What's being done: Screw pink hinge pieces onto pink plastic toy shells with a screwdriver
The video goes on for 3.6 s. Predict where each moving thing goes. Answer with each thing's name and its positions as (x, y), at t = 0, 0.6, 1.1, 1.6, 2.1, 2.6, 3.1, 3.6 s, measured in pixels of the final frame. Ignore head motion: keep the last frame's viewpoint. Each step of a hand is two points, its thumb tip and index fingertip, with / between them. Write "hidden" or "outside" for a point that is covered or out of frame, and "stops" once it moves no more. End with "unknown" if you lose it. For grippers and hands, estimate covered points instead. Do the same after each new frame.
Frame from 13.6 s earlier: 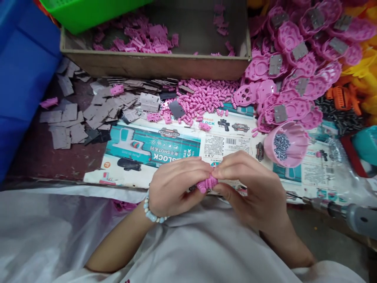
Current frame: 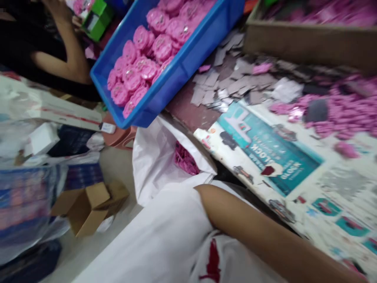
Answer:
pink toy shell: hidden hidden hidden outside outside outside (360, 196) outside
pink hinge piece: hidden (346, 147) (346, 147) (346, 147) (346, 147) (346, 147) (325, 170) (336, 177)

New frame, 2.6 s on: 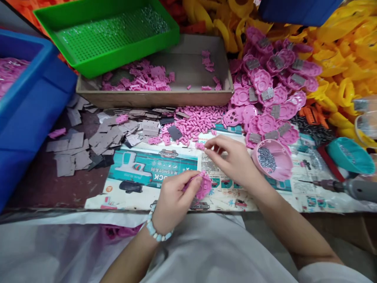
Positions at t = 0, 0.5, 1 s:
pink toy shell: (202, 187) (192, 190) (195, 191)
pink hinge piece: (200, 146) (197, 168) (200, 171)
left hand: (200, 178)/(205, 180) (191, 170)/(197, 161) (196, 175)/(202, 168)
right hand: (204, 152)/(202, 152) (204, 173)/(199, 173) (206, 178)/(200, 180)

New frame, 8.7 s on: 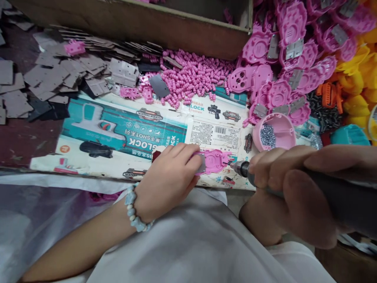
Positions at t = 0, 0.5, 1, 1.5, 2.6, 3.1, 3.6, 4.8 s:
pink toy shell: (211, 162) (170, 166) hidden hidden hidden hidden hidden hidden
pink toy shell: (249, 79) (249, 79) (243, 78) (273, 55) (180, 157) (178, 163) (181, 165) (148, 164)
pink hinge piece: (226, 160) (188, 160) hidden hidden hidden hidden hidden hidden
pink hinge piece: (147, 94) (147, 94) (147, 94) (147, 94) (147, 94) (147, 94) (147, 94) (186, 138)
small pink peg: hidden hidden hidden hidden (188, 132) (186, 141) (186, 151) (141, 128)
left hand: (195, 171)/(198, 165) (165, 180)/(166, 171) (172, 247)/(179, 231) (183, 165)/(199, 144) (183, 149)/(187, 136) (181, 148)/(186, 160) (180, 154)/(187, 164) (140, 131)/(146, 153)

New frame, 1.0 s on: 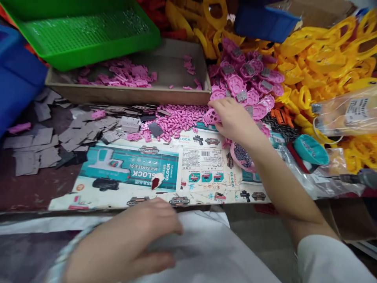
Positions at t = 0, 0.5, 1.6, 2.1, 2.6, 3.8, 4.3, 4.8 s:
pink toy shell: (214, 116) (221, 110) (175, 180) (174, 185) (176, 187) (150, 189) (165, 183) (168, 194)
pink hinge piece: (147, 136) (147, 136) (147, 136) (147, 136) (147, 136) (179, 164) (180, 157) (167, 173)
small pink peg: hidden hidden (178, 160) (177, 166) (178, 174) (145, 161) (157, 159) hidden
left hand: (173, 259)/(178, 244) (175, 182)/(186, 167) (176, 173)/(179, 163) (175, 172)/(179, 181) (174, 177)/(180, 185) (145, 164)/(149, 180) (155, 167)/(164, 159) (163, 173)/(174, 165)
right hand: (221, 120)/(210, 108) (211, 120)/(211, 94) (180, 157)/(171, 159) (179, 164)/(191, 170) (180, 174)/(190, 176) (178, 170)/(183, 162) (181, 162)/(177, 160) (175, 181)/(166, 181)

